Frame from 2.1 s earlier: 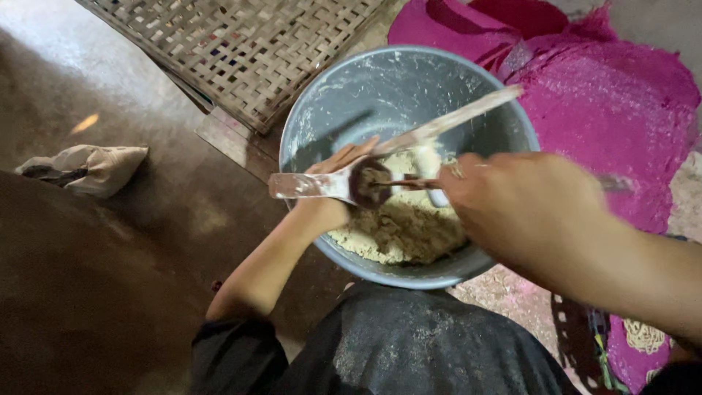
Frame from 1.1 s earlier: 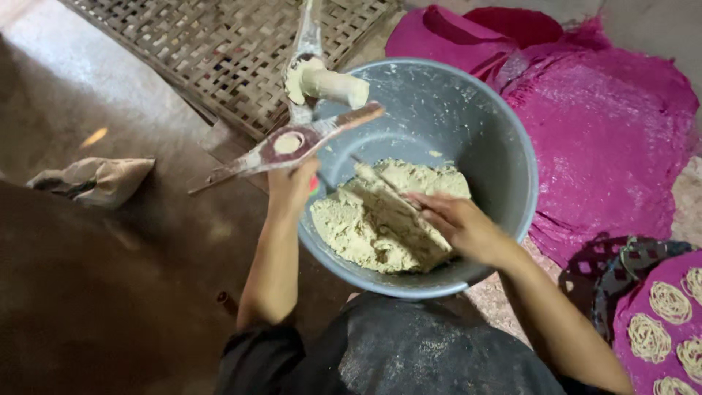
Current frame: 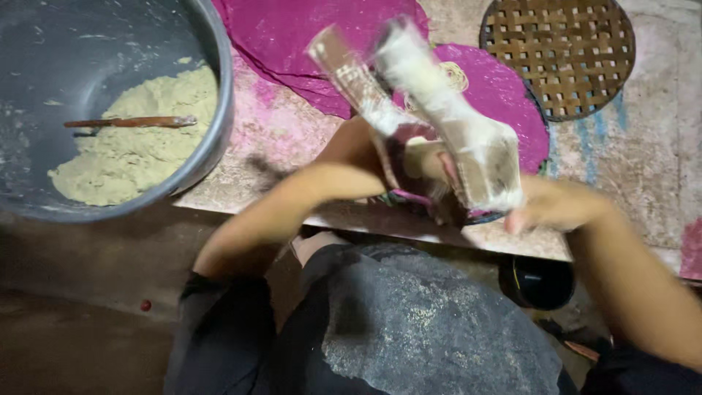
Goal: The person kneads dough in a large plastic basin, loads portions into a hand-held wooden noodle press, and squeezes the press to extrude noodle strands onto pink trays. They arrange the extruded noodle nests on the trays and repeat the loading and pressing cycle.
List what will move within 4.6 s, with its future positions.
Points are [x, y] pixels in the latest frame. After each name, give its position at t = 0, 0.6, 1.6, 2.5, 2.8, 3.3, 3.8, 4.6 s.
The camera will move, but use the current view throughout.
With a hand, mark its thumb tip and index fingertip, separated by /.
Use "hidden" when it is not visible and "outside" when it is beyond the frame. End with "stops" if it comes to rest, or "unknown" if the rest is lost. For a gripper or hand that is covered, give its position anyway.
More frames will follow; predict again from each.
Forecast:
wooden noodle press barrel half: [408, 159] [566, 170] [447, 181] [451, 177] [451, 173] [473, 176] [491, 186] [505, 188]
wooden noodle press plunger half: [477, 154] [641, 190] [495, 167] [488, 167] [491, 167] [522, 181] [534, 185] [541, 183]
round dark woven basket tray: [461, 132] [434, 136] [440, 139] stops
left hand: [403, 185]/[417, 128] [346, 138]/[340, 105] [405, 88]/[427, 78] [406, 81]/[425, 87] [420, 96]/[452, 115] [416, 160]/[430, 146] [453, 78]/[475, 95] [463, 85]/[480, 106]
right hand: [494, 230]/[448, 188] [551, 246]/[535, 204] [525, 202]/[505, 219] [511, 201]/[505, 235] [517, 195]/[494, 220] [549, 214]/[499, 224] [560, 219]/[540, 256] [563, 209]/[557, 248]

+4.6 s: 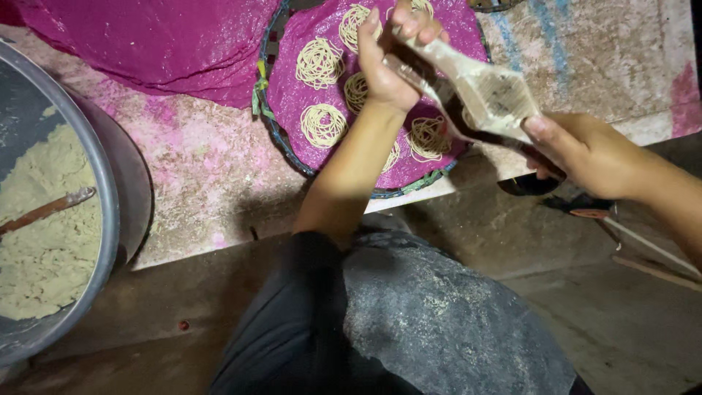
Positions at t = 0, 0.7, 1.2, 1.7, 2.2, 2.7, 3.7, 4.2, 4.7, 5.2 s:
wooden noodle press barrel half: [458, 117] [478, 86] [439, 72] [427, 45] [433, 36] [464, 12] [455, 3] outside outside [534, 78]
wooden noodle press plunger half: [497, 99] [520, 74] [474, 46] [458, 17] [462, 6] outside outside outside outside [565, 74]
left hand: [370, 7]/[399, 29] [397, 121]/[411, 83] outside outside outside [397, 43]/[400, 15] outside outside outside [409, 109]/[420, 99]
right hand: [529, 120]/[533, 159] [554, 107]/[531, 128] [513, 66]/[506, 113] [493, 36]/[497, 76] [501, 27]/[503, 68] [532, 21]/[520, 59] outside/[521, 26] outside/[540, 22] outside/[544, 7] [574, 123]/[536, 112]

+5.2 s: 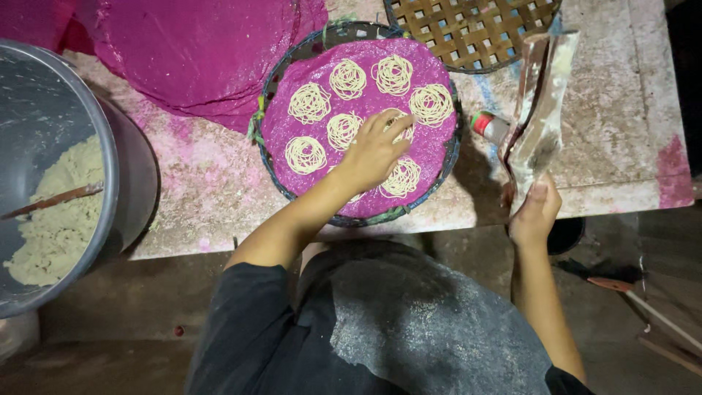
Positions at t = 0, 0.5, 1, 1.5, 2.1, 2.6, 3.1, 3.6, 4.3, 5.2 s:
wooden noodle press barrel half: [513, 137] [535, 169] [508, 120] [539, 132] [594, 196] [597, 182] [575, 179] [240, 243] [40, 213] outside
wooden noodle press plunger half: [542, 137] [564, 172] [536, 122] [573, 122] [632, 204] [636, 188] [609, 180] [278, 260] [9, 155] outside
round pink mesh sheet: [200, 38] [200, 38] [200, 38] [200, 38] [190, 0] [351, 99] [364, 114] [387, 93] stops
left hand: [396, 153]/[407, 145] [374, 157]/[389, 142] [310, 190]/[309, 163] [224, 104]/[215, 76] [235, 12]/[217, 14] [408, 139]/[405, 124] [454, 181]/[437, 114] [244, 266]/[263, 218] [34, 238]/[64, 219] [26, 207]/[27, 194]
right hand: [545, 183]/[518, 169] [569, 212]/[535, 191] [505, 170]/[520, 168] [537, 148]/[540, 163] [577, 227]/[567, 233] [582, 215]/[581, 217] [555, 211]/[560, 210] [265, 276]/[270, 222] [25, 123]/outside [61, 146]/[52, 124]

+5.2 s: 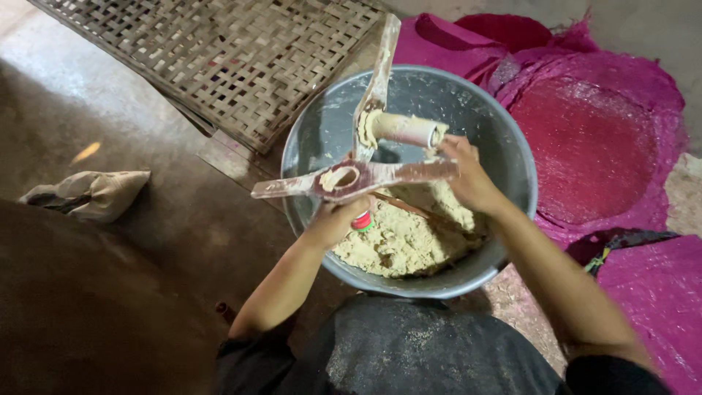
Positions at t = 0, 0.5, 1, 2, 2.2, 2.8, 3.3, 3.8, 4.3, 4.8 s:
wooden noodle press barrel half: [343, 180] [371, 203] [369, 193] [313, 217] [311, 222] [312, 212] [300, 192] [352, 194] [331, 161] [336, 157]
wooden noodle press plunger half: [370, 121] [383, 131] [373, 127] [298, 151] [293, 154] [295, 147] [290, 131] [386, 140] [333, 106] [322, 87]
thin wooden spatula: [404, 205] [404, 205] [404, 205] [404, 205] [407, 210] [401, 228] [417, 252] [445, 184] [409, 144] [397, 174]
left hand: [370, 199]/[374, 189] [388, 208]/[379, 184] [392, 208]/[340, 145] [341, 212]/[325, 200] [343, 214]/[327, 202] [341, 207]/[332, 198] [333, 192]/[322, 174] [371, 213]/[369, 164] [353, 166]/[330, 134] [337, 169]/[329, 140]
right hand: [426, 177]/[419, 153] [423, 158]/[395, 128] [415, 176]/[381, 147] [423, 205]/[420, 191] [426, 225]/[424, 210] [402, 244]/[395, 230] [423, 273]/[392, 252] [469, 197]/[448, 184] [441, 180]/[419, 152] [420, 204]/[405, 177]

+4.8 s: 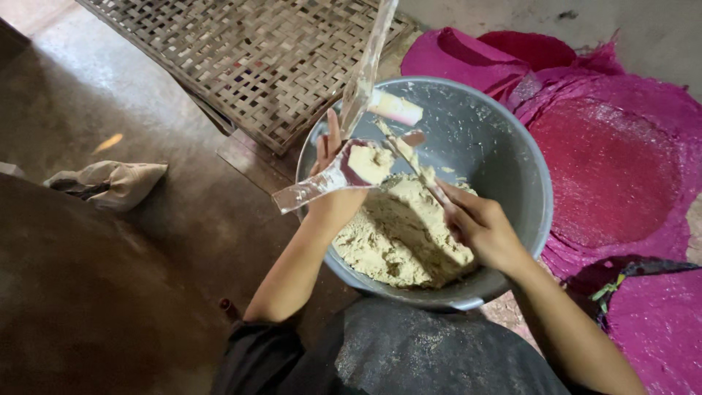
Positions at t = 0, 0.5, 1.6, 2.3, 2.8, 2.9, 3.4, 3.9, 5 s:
wooden noodle press barrel half: [365, 163] [375, 189] [368, 186] [340, 161] [378, 191] [355, 182] [427, 219] [395, 189] [602, 337]
wooden noodle press plunger half: [358, 93] [422, 131] [405, 135] [339, 103] [408, 145] [380, 131] [482, 169] [494, 241] [682, 348]
thin wooden spatula: [430, 184] [454, 187] [497, 178] [387, 198] [447, 198] [458, 193] [434, 214] [413, 233] [413, 233]
left hand: [365, 176]/[360, 146] [379, 182]/[369, 145] [380, 199]/[375, 146] [343, 160]/[330, 147] [384, 195]/[384, 145] [358, 181]/[350, 139] [417, 246]/[432, 223] [415, 210]/[407, 180] [563, 214]/[629, 190]
right hand: [448, 217]/[434, 188] [453, 194]/[444, 189] [477, 207]/[460, 185] [399, 222]/[390, 190] [419, 197]/[413, 186] [449, 198]/[434, 186] [527, 143]/[467, 111] [460, 246]/[523, 236] outside/[591, 373]

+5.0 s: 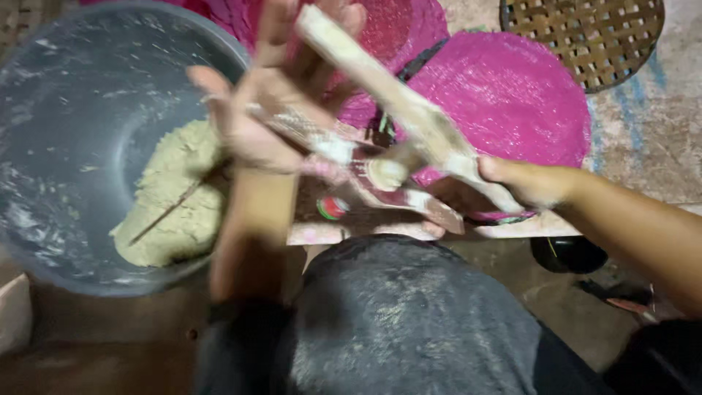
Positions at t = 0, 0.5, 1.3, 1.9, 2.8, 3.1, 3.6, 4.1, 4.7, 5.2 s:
wooden noodle press barrel half: [378, 176] [492, 154] [461, 122] [466, 119] [487, 119] [462, 84] [459, 79] [472, 69] [498, 80] [496, 45]
wooden noodle press plunger half: [437, 137] [548, 126] [495, 105] [504, 103] [533, 87] [496, 65] [488, 63] [503, 53] [539, 55] [528, 33]
left hand: [201, 95]/[290, 5] [431, 68]/[458, 37] [387, 34]/[410, 33] [397, 44]/[434, 52] [410, 11]/[455, 15] outside/[412, 4] outside/[405, 5] outside [424, 26]/[439, 9] outside
right hand: [485, 159]/[426, 196] [585, 151]/[546, 175] [526, 124]/[521, 167] [538, 118]/[529, 151] [565, 112]/[531, 160] [527, 84]/[519, 126] [520, 77]/[517, 121] [535, 64]/[527, 100] [573, 73]/[538, 120] [553, 56]/[546, 90]

